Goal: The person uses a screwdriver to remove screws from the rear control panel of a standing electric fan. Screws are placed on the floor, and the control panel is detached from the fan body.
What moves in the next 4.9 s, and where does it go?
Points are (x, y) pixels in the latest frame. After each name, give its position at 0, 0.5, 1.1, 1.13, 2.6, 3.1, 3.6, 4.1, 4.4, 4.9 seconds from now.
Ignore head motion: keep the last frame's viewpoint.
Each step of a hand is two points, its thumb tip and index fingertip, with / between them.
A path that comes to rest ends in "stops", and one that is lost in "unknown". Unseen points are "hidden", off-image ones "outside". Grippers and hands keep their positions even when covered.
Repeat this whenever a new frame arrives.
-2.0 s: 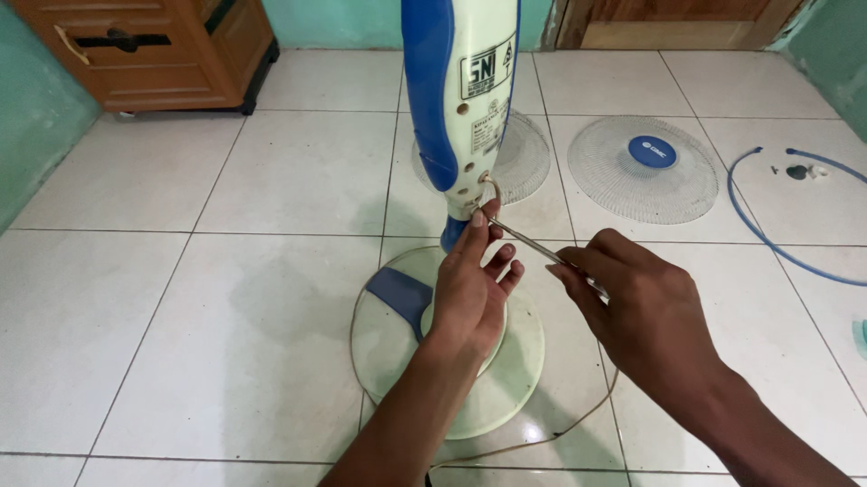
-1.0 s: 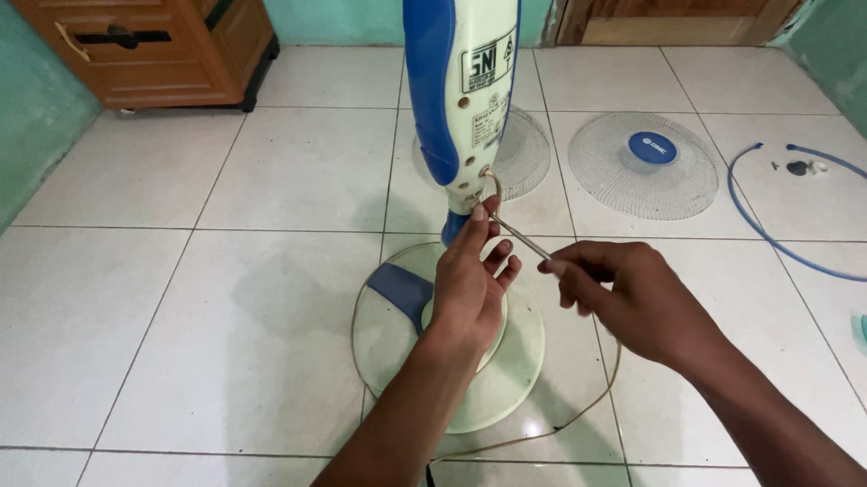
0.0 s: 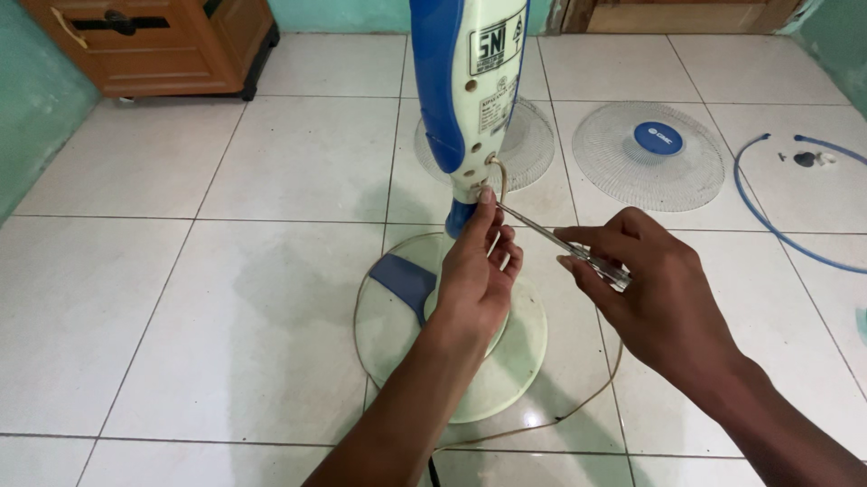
left hand: (487, 197)/(494, 208) (482, 199)/(500, 194) (494, 203)/(502, 203) (496, 203)/(503, 206) (523, 213)/(525, 224) (520, 215)/(526, 221) (501, 208)/(510, 211) (478, 197)/(487, 203) (472, 198)/(488, 194) (452, 209)/(489, 190)
right hand: (573, 270)/(566, 235) (559, 264)/(579, 244) (556, 262)/(577, 248) (557, 262)/(578, 248) (598, 224)/(558, 269) (572, 271)/(567, 232) (587, 257)/(573, 248) (583, 245)/(548, 277) (564, 269)/(565, 239) (571, 264)/(580, 262)

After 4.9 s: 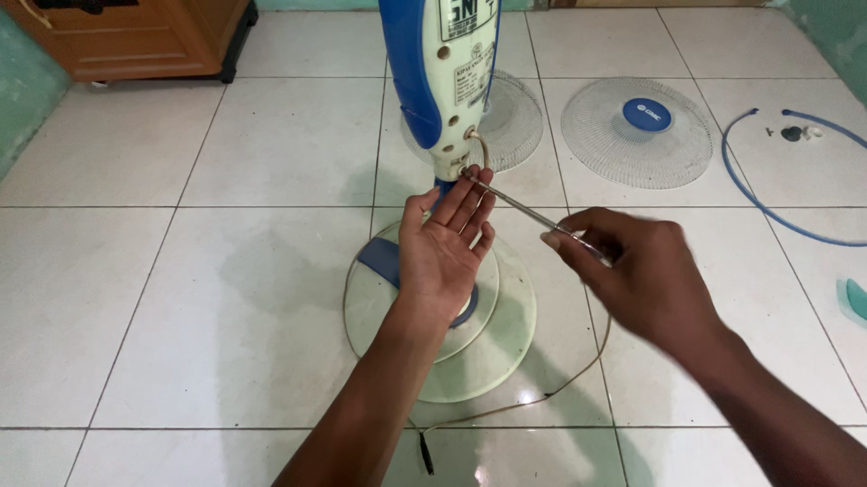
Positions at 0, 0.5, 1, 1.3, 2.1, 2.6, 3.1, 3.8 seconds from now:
left hand: (436, 192)/(474, 171) (434, 192)/(474, 170) (423, 189)/(479, 168) (418, 186)/(479, 168) (378, 171)/(484, 168) (387, 175)/(484, 170) (468, 172)/(482, 172) (468, 176)/(485, 165)
right hand: (557, 244)/(566, 242) (568, 236)/(542, 268) (584, 208)/(543, 257) (554, 238)/(561, 223) (561, 243)/(564, 243) (552, 238)/(560, 218) (560, 240)/(578, 223) (553, 243)/(553, 248)

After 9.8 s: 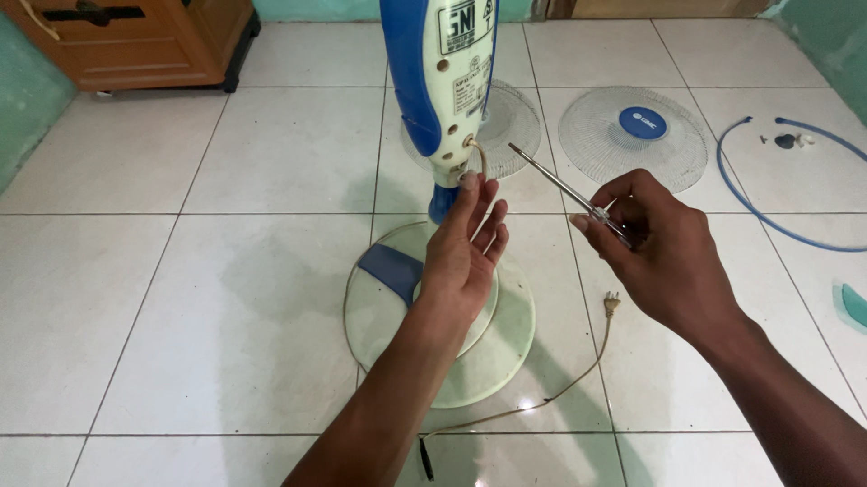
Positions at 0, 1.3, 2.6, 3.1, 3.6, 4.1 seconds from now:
metal screwdriver with clear handle: (580, 200) (583, 198) (581, 200) (601, 192) (549, 158) (538, 220)
small dark screw: (462, 177) (462, 176) (461, 177) (501, 197) (528, 208) (488, 241)
left hand: (469, 186)/(481, 182) (469, 181)/(482, 179) (468, 185)/(481, 183) (506, 212)/(521, 203) (529, 220)/(526, 215) (481, 239)/(481, 232)
right hand: (581, 224)/(603, 209) (582, 222)/(604, 207) (580, 223)/(602, 207) (595, 210)/(613, 197) (531, 194)/(545, 199) (522, 243)/(520, 244)

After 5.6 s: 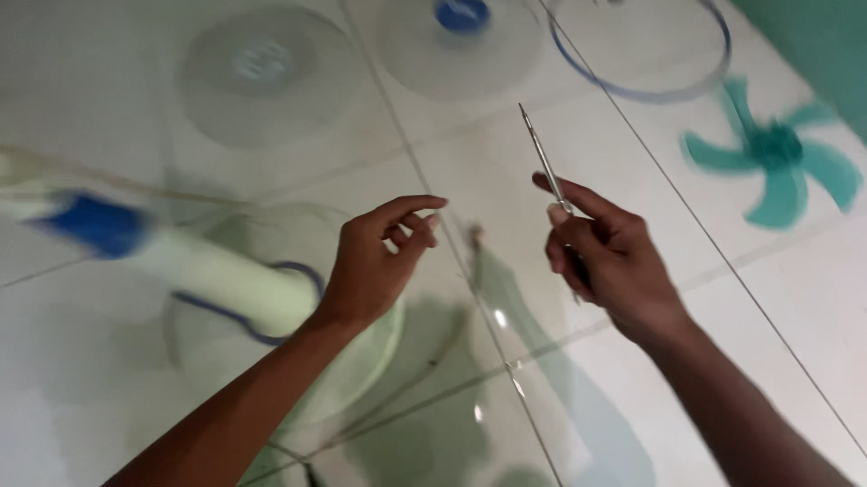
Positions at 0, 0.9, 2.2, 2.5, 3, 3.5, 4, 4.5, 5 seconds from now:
metal screwdriver with clear handle: (557, 189) (538, 239) (503, 234) (506, 234) (508, 236) (497, 222) (479, 216) (485, 222) (507, 228)
left hand: (433, 228)/(444, 208) (487, 223)/(504, 213) (446, 202)/(468, 206) (446, 201)/(468, 207) (447, 200)/(467, 207) (434, 196)/(456, 198) (433, 194)/(457, 196) (439, 195)/(459, 199) (442, 194)/(460, 198)
right hand: (558, 213)/(538, 184) (562, 251)/(541, 244) (519, 233)/(486, 252) (521, 230)/(487, 250) (521, 228)/(485, 248) (505, 206)/(472, 242) (494, 227)/(479, 237) (494, 249)/(488, 214) (540, 211)/(494, 257)

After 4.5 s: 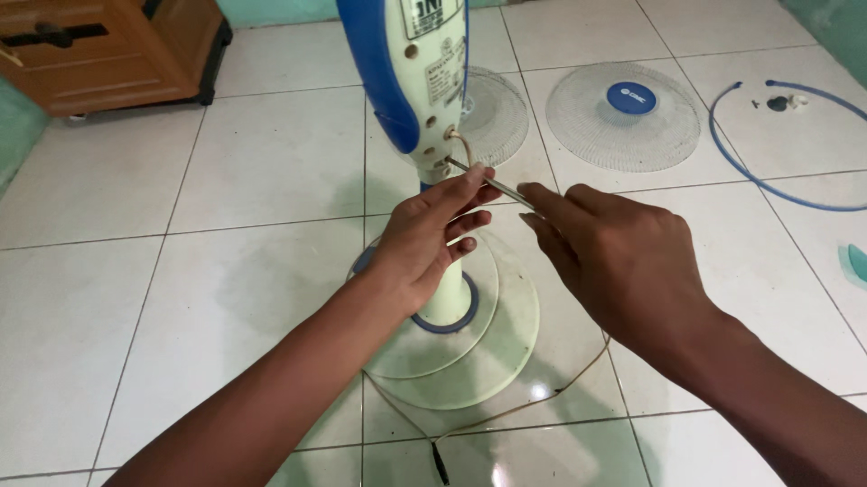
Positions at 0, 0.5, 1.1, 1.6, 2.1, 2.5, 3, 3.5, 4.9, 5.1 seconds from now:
metal screwdriver with clear handle: (524, 202) (544, 209) (533, 215) (543, 213) stops
left hand: (475, 175)/(491, 181) (477, 175)/(492, 180) (472, 176)/(490, 183) (472, 176)/(488, 177) (471, 174)/(487, 174) (471, 174)/(487, 173) (472, 171)/(487, 173) (471, 171)/(491, 169) (467, 167)/(488, 163) (468, 168)/(486, 164)
right hand: (533, 229)/(528, 193) (579, 191)/(530, 238) (544, 247)/(536, 204) (578, 198)/(522, 242) (552, 228)/(542, 197) (543, 233)/(536, 196) (579, 202)/(522, 232) (555, 237)/(532, 194) (547, 245)/(534, 178) (566, 218)/(562, 196)

